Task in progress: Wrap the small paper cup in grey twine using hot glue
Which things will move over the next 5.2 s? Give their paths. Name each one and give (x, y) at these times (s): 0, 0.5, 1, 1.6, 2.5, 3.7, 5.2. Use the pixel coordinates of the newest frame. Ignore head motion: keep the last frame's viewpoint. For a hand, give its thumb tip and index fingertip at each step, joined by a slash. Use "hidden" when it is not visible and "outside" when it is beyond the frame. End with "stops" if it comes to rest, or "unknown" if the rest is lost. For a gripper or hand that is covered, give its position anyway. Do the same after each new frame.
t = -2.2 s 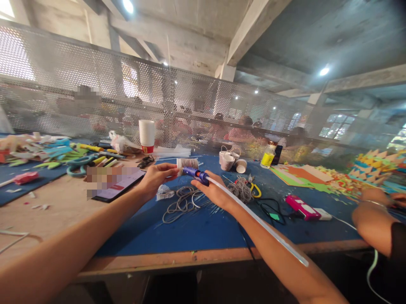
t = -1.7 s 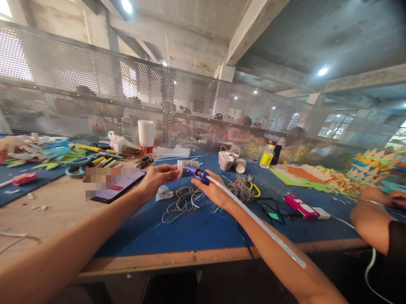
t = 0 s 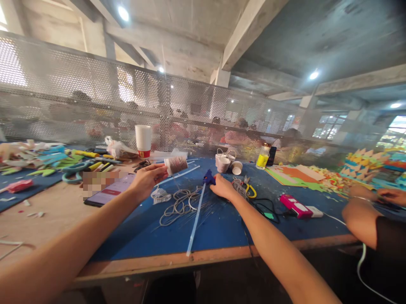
twine-wrapped paper cup: (176, 165) (183, 166) (187, 168) (191, 180) (195, 186) stops
left hand: (168, 169)/(165, 166) (174, 170)/(173, 168) (179, 172)/(177, 172) (185, 179)/(185, 179) (188, 185)/(187, 185) stops
right hand: (211, 185)/(214, 179) (199, 182)/(196, 177) (181, 193)/(179, 191) (193, 176)/(193, 179) (196, 173)/(197, 176) (196, 173)/(198, 176) (197, 176)/(199, 178)

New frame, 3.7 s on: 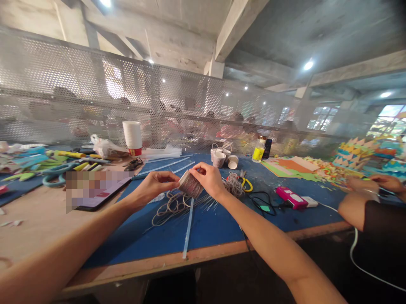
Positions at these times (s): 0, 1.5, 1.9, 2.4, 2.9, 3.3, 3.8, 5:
twine-wrapped paper cup: (190, 184) (190, 185) (190, 186) (183, 172) (181, 174) (179, 171) (178, 168) (172, 164)
left hand: (181, 184)/(181, 185) (180, 185)/(180, 186) (181, 185)/(181, 185) (173, 174)/(171, 174) (165, 165)/(168, 171) (167, 169)/(167, 169) (165, 168)/(165, 167) (162, 167)/(160, 165)
right hand: (190, 170)/(191, 173) (191, 172)/(193, 175) (191, 173)/(192, 176) (190, 169)/(193, 167) (184, 183)/(185, 165) (186, 180)/(192, 163) (189, 177)/(192, 169) (208, 182)/(206, 177)

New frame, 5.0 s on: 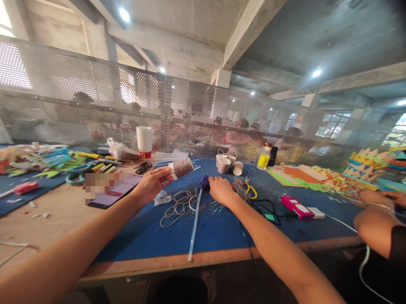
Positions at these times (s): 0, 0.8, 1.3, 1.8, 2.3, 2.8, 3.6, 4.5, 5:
twine-wrapped paper cup: (181, 168) (181, 170) (184, 170) (186, 171) (188, 175) (192, 181) (197, 172) (180, 173) (180, 175)
blue hot glue gun: (206, 182) (204, 169) (197, 179) (199, 179) (203, 174) (209, 169) (218, 166) (205, 173) (196, 181)
left hand: (171, 171)/(170, 169) (172, 171)/(171, 170) (176, 173)/(175, 173) (178, 175)/(177, 176) (180, 175)/(178, 177) (185, 180)/(183, 181) (200, 188)/(203, 189) (184, 177)/(190, 173) (186, 180)/(190, 177)
right hand: (214, 187)/(212, 182) (202, 176)/(203, 174) (195, 187)/(199, 187) (196, 187)/(201, 187) (200, 180)/(203, 181) (200, 179)/(204, 179) (202, 175)/(208, 172) (197, 183)/(198, 182) (193, 190)/(198, 190)

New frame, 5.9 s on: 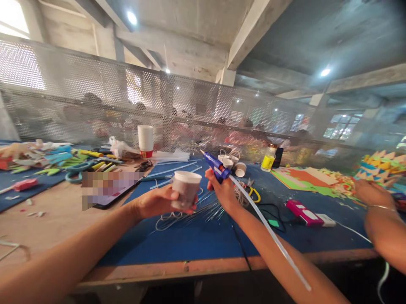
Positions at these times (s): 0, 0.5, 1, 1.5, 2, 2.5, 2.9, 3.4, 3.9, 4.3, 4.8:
twine-wrapped paper cup: (185, 190) (176, 246) (181, 215) (183, 178) (176, 171) (175, 174) (179, 174) (176, 173) stops
blue hot glue gun: (216, 166) (190, 186) (210, 169) (216, 167) (213, 169) (207, 172) (202, 178) (196, 183) stops
left hand: (178, 196)/(197, 190) (167, 240)/(198, 244) (174, 210)/(186, 195) (183, 190)/(182, 177) (187, 181)/(184, 167) (184, 183)/(187, 171) (183, 180)/(190, 170) (184, 180)/(188, 173) stops
right hand: (208, 172)/(207, 175) (188, 194)/(181, 198) (204, 176)/(200, 182) (209, 170)/(208, 172) (206, 174)/(203, 176) (201, 179)/(199, 181) (195, 188)/(196, 186) (191, 192)/(199, 194) (190, 192)/(200, 194) stops

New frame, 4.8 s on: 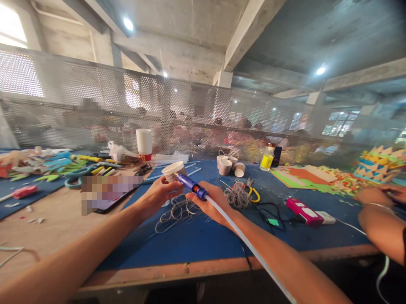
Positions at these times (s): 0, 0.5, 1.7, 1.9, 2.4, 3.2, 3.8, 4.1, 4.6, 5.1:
blue hot glue gun: (192, 187) (192, 186) (194, 184) (195, 184) (195, 183) (199, 180) (198, 181) (198, 181) (200, 178) (201, 178)
right hand: (187, 195)/(197, 197) (187, 195)/(197, 197) (190, 192)/(199, 196) (191, 192)/(201, 196) (191, 192)/(201, 196) (193, 188)/(203, 196) (192, 190)/(202, 197) (192, 189)/(200, 197) (194, 187)/(202, 196) (195, 186)/(202, 195)

